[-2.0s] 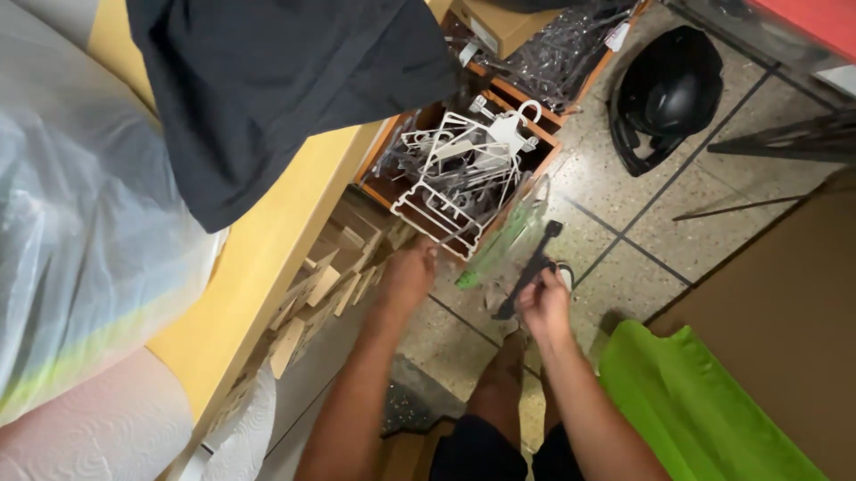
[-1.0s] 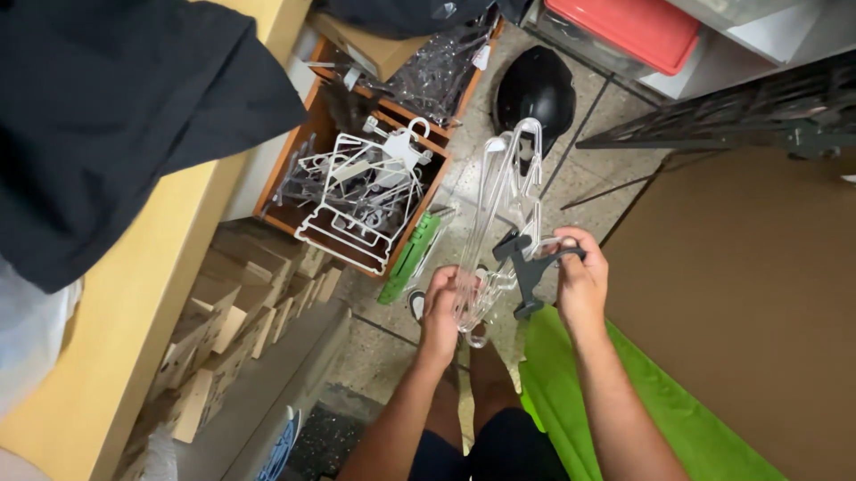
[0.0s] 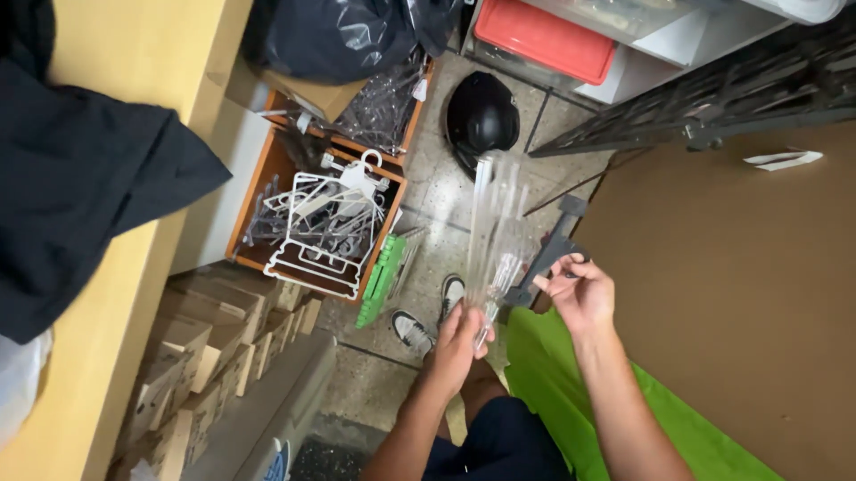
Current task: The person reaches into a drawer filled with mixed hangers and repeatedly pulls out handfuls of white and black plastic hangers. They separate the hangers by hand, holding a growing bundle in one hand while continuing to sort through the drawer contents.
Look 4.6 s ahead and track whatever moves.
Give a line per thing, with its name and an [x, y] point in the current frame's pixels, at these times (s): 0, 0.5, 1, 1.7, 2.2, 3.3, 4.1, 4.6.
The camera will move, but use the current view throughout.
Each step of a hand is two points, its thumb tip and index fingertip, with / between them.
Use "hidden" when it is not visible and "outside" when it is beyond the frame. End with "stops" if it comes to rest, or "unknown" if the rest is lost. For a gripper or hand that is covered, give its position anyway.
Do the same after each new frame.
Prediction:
bundle of clear hangers with a dark clip hanger: [499, 247] [493, 247] [491, 246] [515, 240] [509, 287] [490, 292] [490, 302] [377, 277]
single clear plastic hanger: hidden hidden hidden hidden hidden [293, 262] [286, 283] [304, 311]
white rectangular frame hanger: [325, 231] [325, 231] [325, 231] [325, 231] [325, 231] [359, 226] [353, 233] [346, 212]
tangled bunch of small white hangers: [314, 207] [314, 207] [314, 207] [314, 207] [314, 207] [314, 207] [320, 228] [339, 226]
left hand: [476, 310]/[486, 321] [485, 304]/[489, 304] [490, 320]/[480, 311] [440, 290]/[439, 275] [271, 239]/[272, 215] [280, 247]/[280, 239] [277, 237]/[292, 255] [291, 283]/[313, 279]
right hand: [570, 267]/[573, 259] [541, 264]/[531, 259] [543, 258]/[564, 214] [515, 253]/[515, 240] [510, 299]/[513, 293] [492, 304]/[498, 302] [495, 315]/[498, 307] [383, 282]/[389, 280]

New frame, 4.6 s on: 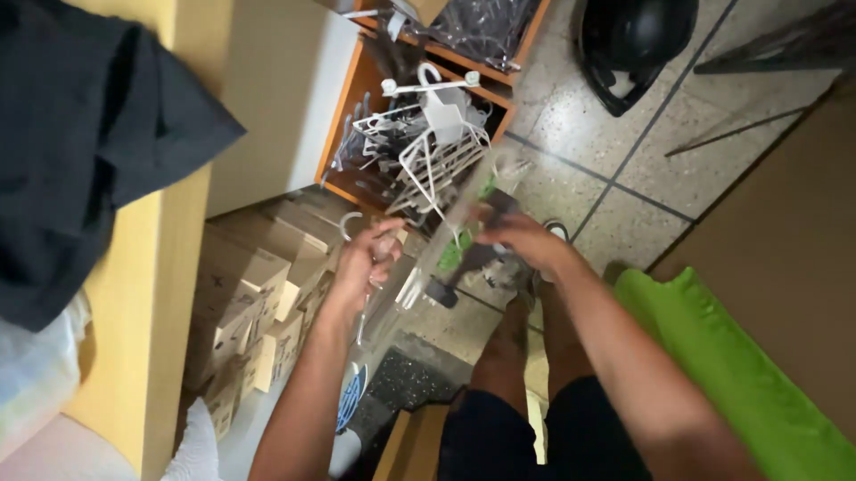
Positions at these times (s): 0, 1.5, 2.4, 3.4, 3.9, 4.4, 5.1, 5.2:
bundle of clear hangers with a dark clip hanger: [468, 234] [526, 167] [479, 221] [524, 171] [501, 170] [464, 210] [493, 185] [513, 201]
single clear plastic hanger: [385, 261] [379, 291] [393, 263] [376, 255] [367, 252] [381, 241] [377, 285] [375, 271]
white rectangular frame hanger: [439, 154] [441, 99] [445, 80] stops
tangled bunch of small white hangers: [431, 167] [423, 191] [430, 197] [431, 180] [423, 184] [410, 177] [411, 157] [411, 157]
left hand: [374, 230]/[398, 226] [367, 275]/[380, 265] [380, 249]/[400, 247] [363, 224]/[386, 224] [346, 220]/[370, 218] [345, 216]/[365, 211] [380, 254]/[393, 255] [357, 249]/[375, 243]
right hand: [475, 243]/[482, 238] [521, 211]/[518, 205] [443, 223]/[464, 225] [500, 187]/[508, 173] [479, 192]/[479, 185] [453, 246]/[453, 232] [475, 199]/[472, 194] [500, 206]/[494, 209]

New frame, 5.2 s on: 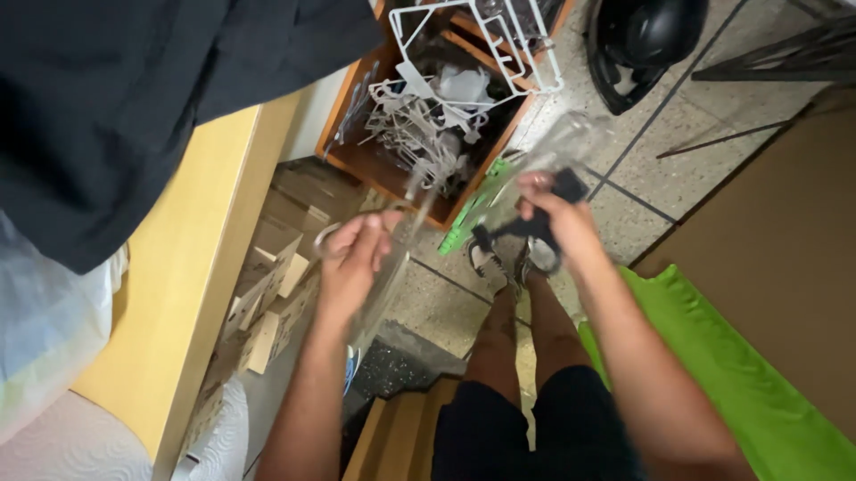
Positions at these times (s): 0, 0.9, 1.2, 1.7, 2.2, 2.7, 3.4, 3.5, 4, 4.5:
bundle of clear hangers with a dark clip hanger: [538, 184] outside outside outside outside outside outside outside outside [692, 451]
single clear plastic hanger: [395, 247] [581, 375] outside outside outside outside outside [674, 458] hidden hidden
left hand: [378, 223]/[395, 218] [583, 393]/[613, 316] outside/[755, 425] outside/[758, 466] outside outside outside outside outside/[778, 453] [687, 378]/[742, 348]
right hand: [524, 188]/[516, 192] outside outside outside outside outside outside outside outside/[821, 478] outside/[822, 452]

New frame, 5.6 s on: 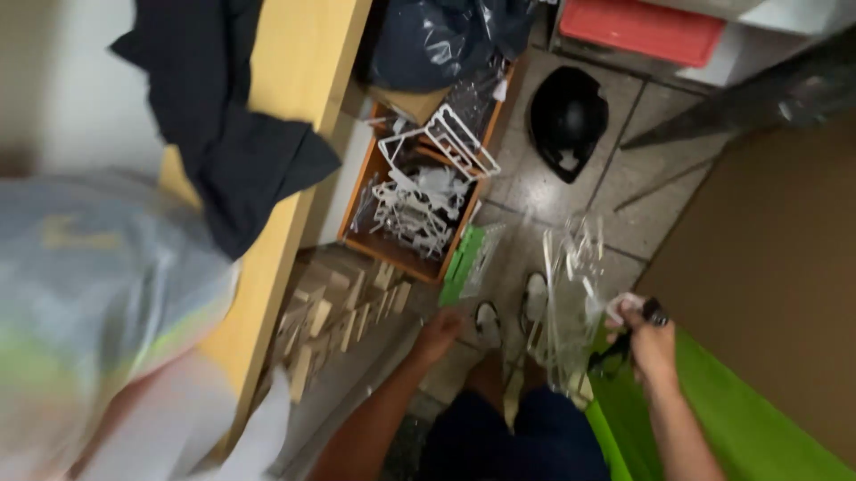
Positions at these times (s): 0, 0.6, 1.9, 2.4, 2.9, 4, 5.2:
bundle of clear hangers with a dark clip hanger: [575, 307] [541, 310] [501, 283] [502, 286] [480, 265] [446, 229] [521, 291]
white rectangular frame hanger: [435, 150] [435, 150] [435, 150] [435, 150] [457, 145] hidden hidden
tangled bunch of small white hangers: [415, 211] [415, 211] [409, 219] [405, 222] [402, 217] [394, 222] [397, 239]
left hand: [467, 315]/[466, 306] [431, 274]/[433, 277] [428, 233]/[428, 229] [417, 227]/[415, 222] [405, 213]/[409, 211] [364, 258]/[355, 253] [530, 351]/[515, 320]
right hand: [625, 301]/[622, 298] [577, 300]/[574, 296] [531, 275]/[528, 273] [534, 278]/[531, 275] [518, 253]/[512, 249] [476, 231]/[477, 235] [587, 292]/[584, 292]

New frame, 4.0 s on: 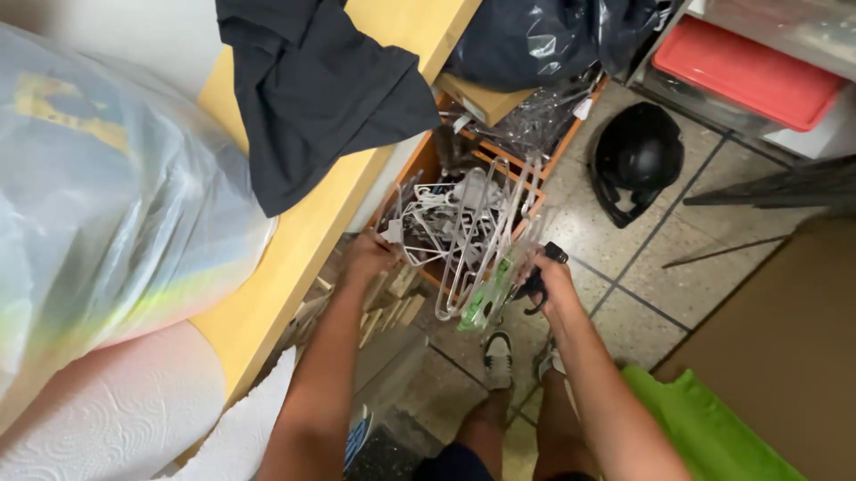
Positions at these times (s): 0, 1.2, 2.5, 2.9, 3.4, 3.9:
bundle of clear hangers with a dark clip hanger: [492, 243] [598, 330] outside outside hidden hidden
tangled bunch of small white hangers: [435, 224] [442, 242] [442, 242] [442, 242] hidden hidden
left hand: [394, 257]/[385, 249] [611, 408]/[592, 365] outside/[657, 480] outside outside outside
right hand: [527, 252]/[526, 257] [676, 348]/[667, 348] outside unknown

